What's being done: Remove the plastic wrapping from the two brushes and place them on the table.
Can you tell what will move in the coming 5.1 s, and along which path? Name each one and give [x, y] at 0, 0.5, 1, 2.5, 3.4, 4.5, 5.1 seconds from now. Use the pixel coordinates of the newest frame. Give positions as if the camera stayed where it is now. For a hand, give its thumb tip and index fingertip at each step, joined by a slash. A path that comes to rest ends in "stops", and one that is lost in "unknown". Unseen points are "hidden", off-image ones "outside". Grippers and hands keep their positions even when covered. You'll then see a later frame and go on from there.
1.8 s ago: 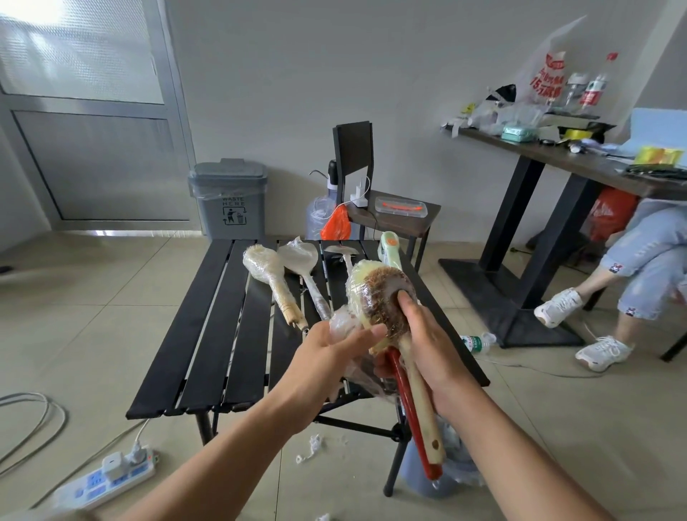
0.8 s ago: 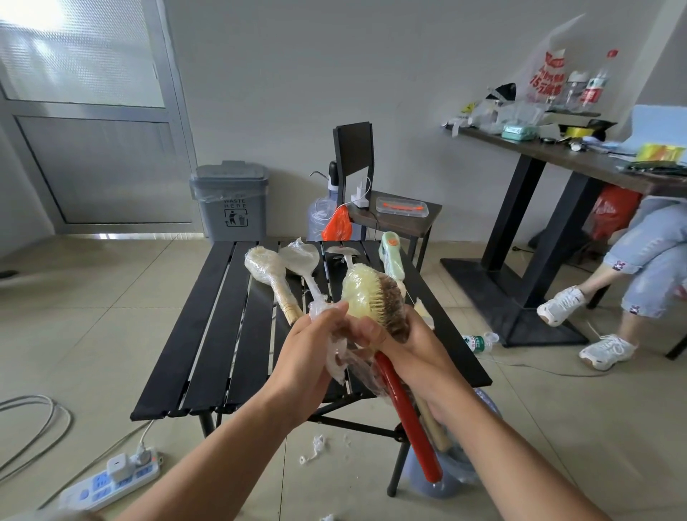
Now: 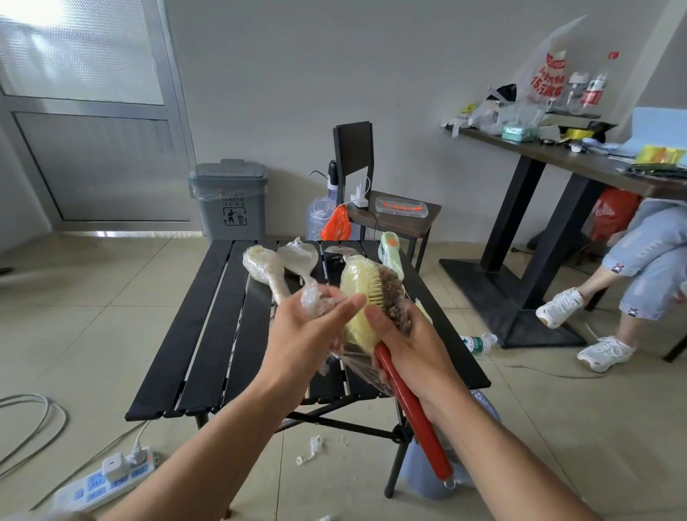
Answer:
pair of scrub brushes with red and cream handles: [385, 344] [401, 329] [429, 321] [371, 346] [415, 314] [398, 335] [406, 327]
clear plastic wrap: [324, 317] [334, 329] [334, 309] [329, 355] [314, 306] [300, 311] [315, 325]
left hand: [358, 296]/[347, 313] [301, 284]/[307, 298] [290, 270]/[288, 291] [347, 294]/[332, 321] [281, 272]/[297, 284] [292, 286]/[307, 294] [321, 310]/[315, 308]
right hand: [371, 303]/[375, 302] [394, 289]/[381, 319] [394, 302]/[407, 299] [348, 329]/[365, 281] [434, 274]/[381, 301] [396, 311]/[358, 324] [388, 312]/[378, 317]

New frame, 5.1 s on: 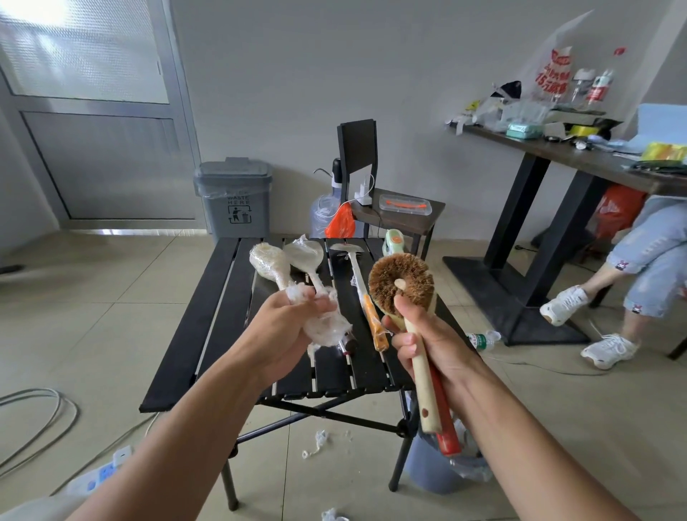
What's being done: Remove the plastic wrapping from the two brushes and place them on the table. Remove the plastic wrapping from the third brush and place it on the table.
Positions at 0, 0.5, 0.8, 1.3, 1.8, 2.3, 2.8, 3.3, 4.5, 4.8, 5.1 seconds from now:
pair of scrub brushes with red and cream handles: [412, 321] [384, 333] [396, 328] [447, 313] [555, 319] [590, 345] [468, 306] [264, 309] [235, 305] [232, 304] [226, 299]
clear plastic wrap: [322, 320] [326, 313] [348, 346] [354, 321] [504, 342] [504, 410] hidden hidden hidden hidden hidden
pair of pale yellow brushes with wooden handles: [279, 274] [279, 274] [279, 274] [279, 274] [279, 274] [279, 274] [279, 274] [279, 274] [276, 273] [284, 264] [310, 247]
clear plastic wrap: [275, 267] [275, 267] [275, 267] [275, 267] [275, 267] [275, 267] [275, 267] [275, 267] [274, 267] [281, 257] [308, 237]
left hand: [328, 305]/[323, 303] [312, 275]/[341, 281] [363, 303]/[384, 334] [353, 300]/[369, 308] [516, 343]/[528, 323] [525, 326]/[525, 298] [429, 289]/[431, 259] [196, 283]/[185, 249] [218, 286]/[208, 256] [222, 287]/[215, 262] [272, 262]/[279, 258]
right hand: [395, 306]/[384, 312] [354, 326]/[351, 324] [368, 314]/[359, 310] [418, 297]/[433, 283] [535, 300]/[548, 292] [575, 324]/[593, 317] [449, 287]/[456, 286] [223, 298]/[257, 278] [284, 294]/[291, 279] [281, 279]/[289, 278] [310, 237]/[308, 252]

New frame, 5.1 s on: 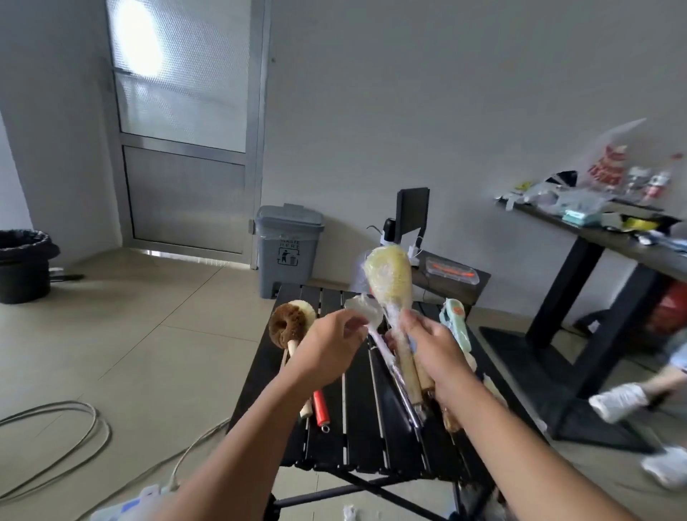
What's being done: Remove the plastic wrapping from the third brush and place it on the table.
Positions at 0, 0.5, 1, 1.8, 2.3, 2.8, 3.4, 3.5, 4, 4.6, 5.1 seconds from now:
pair of pale yellow brushes with wooden handles: [397, 315] [489, 355] [487, 373] [494, 410] [495, 421] [505, 423] [526, 428] [525, 428] [516, 425] stops
clear plastic wrap: [394, 304] [486, 357] [480, 378] [488, 408] [487, 414] [481, 411] [500, 421] [500, 421] [488, 409] [483, 408] [477, 406]
left hand: [363, 325]/[367, 321] [488, 383]/[474, 381] [462, 394]/[457, 399] [490, 396]/[470, 393] [482, 364]/[459, 363] [456, 351]/[452, 378] [478, 370]/[480, 403] [477, 367]/[477, 399] [458, 352]/[454, 382] [438, 354]/[444, 354] [426, 359]/[451, 363]
right hand: [403, 307]/[395, 320] [503, 354]/[477, 352] [498, 371]/[477, 371] [502, 412]/[477, 407] [505, 423]/[478, 419] [521, 409]/[487, 409] [504, 397]/[481, 397] [516, 392]/[485, 402] [509, 392]/[483, 401] [501, 399]/[492, 408] [513, 399]/[492, 411]

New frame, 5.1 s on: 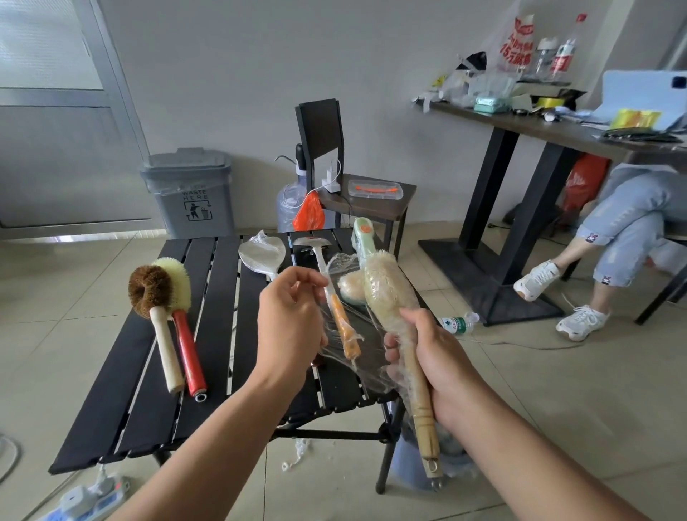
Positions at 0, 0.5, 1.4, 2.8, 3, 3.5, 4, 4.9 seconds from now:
pair of pale yellow brushes with wooden handles: [406, 338] [402, 328] [407, 312] [446, 318] [428, 315] [421, 321] [418, 326] [410, 325]
clear plastic wrap: [360, 328] [344, 317] [331, 307] [350, 305] [359, 302] [352, 308] [351, 320] [364, 327]
left hand: [298, 291]/[322, 289] [280, 286]/[310, 261] [264, 257]/[268, 274] [285, 293]/[313, 287] [311, 283]/[312, 323] [313, 282]/[314, 300] [320, 274]/[308, 292] [343, 280]/[332, 323]
right hand: [397, 310]/[381, 326] [392, 298]/[379, 318] [410, 288]/[381, 317] [405, 287]/[423, 280] [404, 285]/[404, 280] [430, 273]/[391, 313] [385, 300]/[402, 290] [396, 295]/[379, 309]

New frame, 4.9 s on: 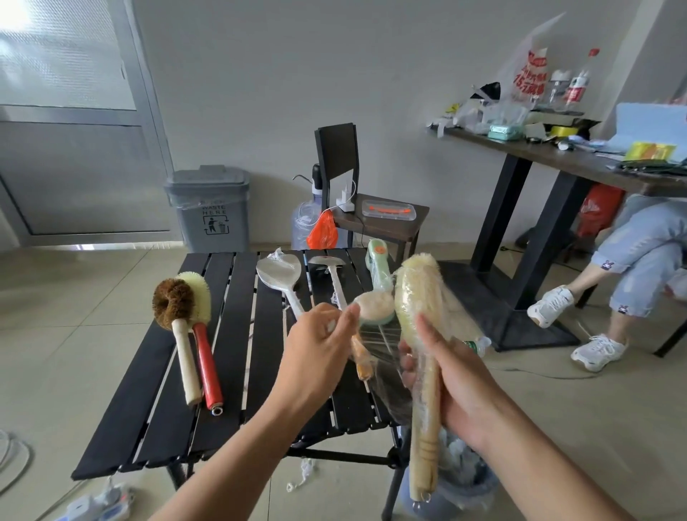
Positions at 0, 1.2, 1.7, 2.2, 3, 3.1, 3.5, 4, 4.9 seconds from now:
pair of pale yellow brushes with wooden handles: [425, 349] [417, 358] [425, 355] [424, 354] [412, 365] [414, 367] [418, 362] [447, 354] [424, 376]
clear plastic wrap: [380, 349] [370, 342] [356, 336] [375, 365] [373, 358] [374, 358] [375, 348] [365, 328] [362, 366]
left hand: [361, 302]/[348, 343] [361, 290]/[342, 318] [311, 278]/[301, 306] [371, 316]/[349, 359] [358, 301]/[348, 337] [375, 305]/[345, 338] [364, 299]/[338, 338] [320, 280]/[301, 319] [370, 331]/[359, 355]
right hand: [412, 319]/[394, 331] [419, 312]/[392, 346] [432, 305]/[399, 342] [405, 332]/[402, 338] [401, 329]/[388, 326] [403, 326]/[387, 326] [424, 309]/[394, 334] [457, 299]/[420, 332] [450, 303]/[386, 340]

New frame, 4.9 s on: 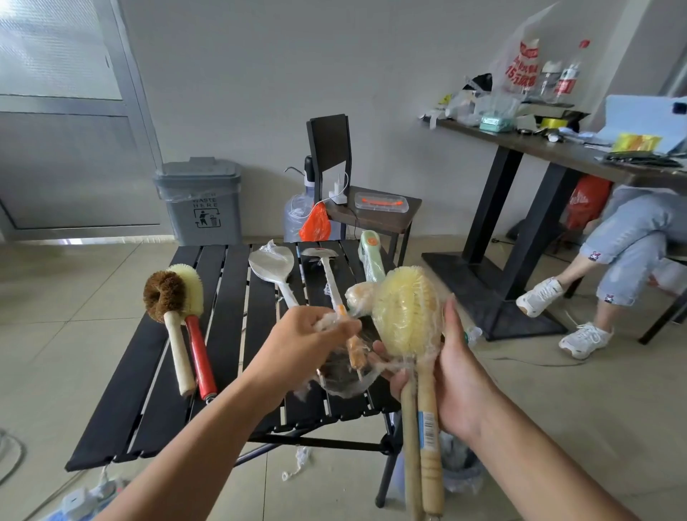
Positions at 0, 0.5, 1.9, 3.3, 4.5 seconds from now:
pair of pale yellow brushes with wooden handles: [415, 363] [407, 355] [440, 342] [404, 350] [425, 338]
clear plastic wrap: [354, 354] [343, 338] [351, 336] [348, 336] [359, 325]
left hand: [362, 320]/[352, 344] [340, 299]/[364, 317] [333, 294]/[308, 334] [353, 314]/[363, 318] [335, 294]/[331, 296]
right hand: [441, 292]/[378, 329] [398, 315]/[382, 328] [440, 295]/[415, 332] [390, 311]/[381, 335] [422, 294]/[391, 327]

